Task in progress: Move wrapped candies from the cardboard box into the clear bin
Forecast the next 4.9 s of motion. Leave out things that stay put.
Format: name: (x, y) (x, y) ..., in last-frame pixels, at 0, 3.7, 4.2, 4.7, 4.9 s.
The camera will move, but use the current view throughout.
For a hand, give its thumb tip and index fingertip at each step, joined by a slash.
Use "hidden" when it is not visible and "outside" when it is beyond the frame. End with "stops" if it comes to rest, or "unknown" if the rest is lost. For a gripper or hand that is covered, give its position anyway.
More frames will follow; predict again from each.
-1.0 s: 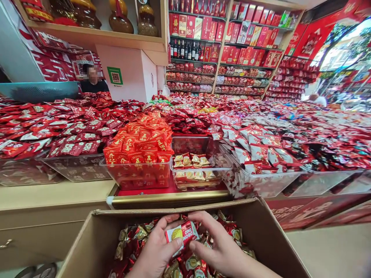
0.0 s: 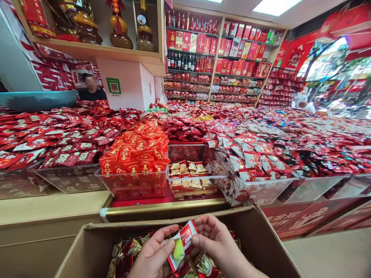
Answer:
right hand: (192, 243)/(194, 229) (197, 176)/(199, 176) (195, 173)/(197, 170) (201, 170)/(199, 171) (195, 196)/(190, 197)

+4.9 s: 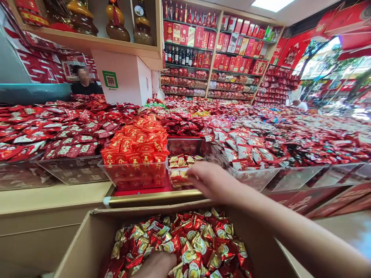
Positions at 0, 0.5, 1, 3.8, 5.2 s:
red and gold wrapped candy: hidden (184, 241) (184, 230) (178, 162) hidden
left hand: outside/(176, 273) (183, 230)/(180, 218) (180, 221)/(182, 230) unknown
right hand: (192, 181)/(187, 182) (186, 220)/(188, 227) (190, 221)/(188, 224) (174, 169)/(176, 172) (193, 252)/(190, 241)

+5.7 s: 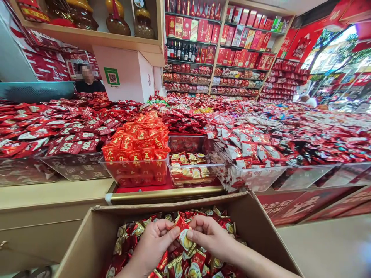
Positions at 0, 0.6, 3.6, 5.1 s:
left hand: (184, 228)/(179, 236) (188, 237)/(181, 231) (174, 216)/(173, 216) (181, 221)/(180, 221)
right hand: (187, 234)/(190, 237) (187, 235)/(192, 236) (178, 220)/(176, 226) (188, 221)/(190, 214)

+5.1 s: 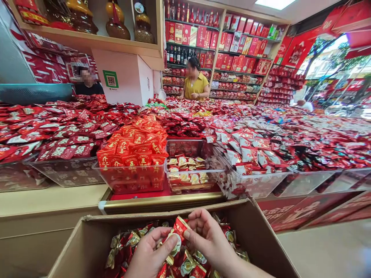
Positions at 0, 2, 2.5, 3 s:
red and gold wrapped candy: (177, 236) (190, 164) hidden hidden
right hand: (186, 232)/(189, 224) (198, 174)/(195, 174) (189, 173)/(189, 175) (185, 248)/(182, 254)

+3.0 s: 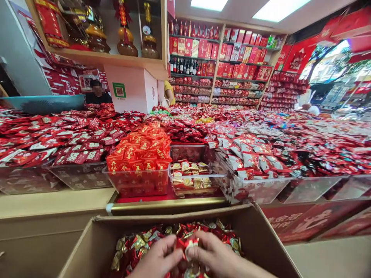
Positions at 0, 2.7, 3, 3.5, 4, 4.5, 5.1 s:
red and gold wrapped candy: (188, 249) (191, 166) hidden hidden hidden hidden hidden
red and gold wrapped candy: hidden hidden hidden hidden (172, 252) (181, 245) (185, 240)
right hand: (189, 252)/(186, 259) (194, 170)/(196, 167) (190, 156)/(193, 156) unknown

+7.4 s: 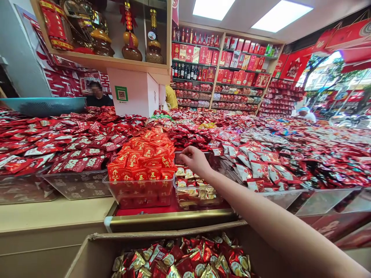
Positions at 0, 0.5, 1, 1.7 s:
right hand: (181, 162)/(181, 162) outside/(189, 268) unknown

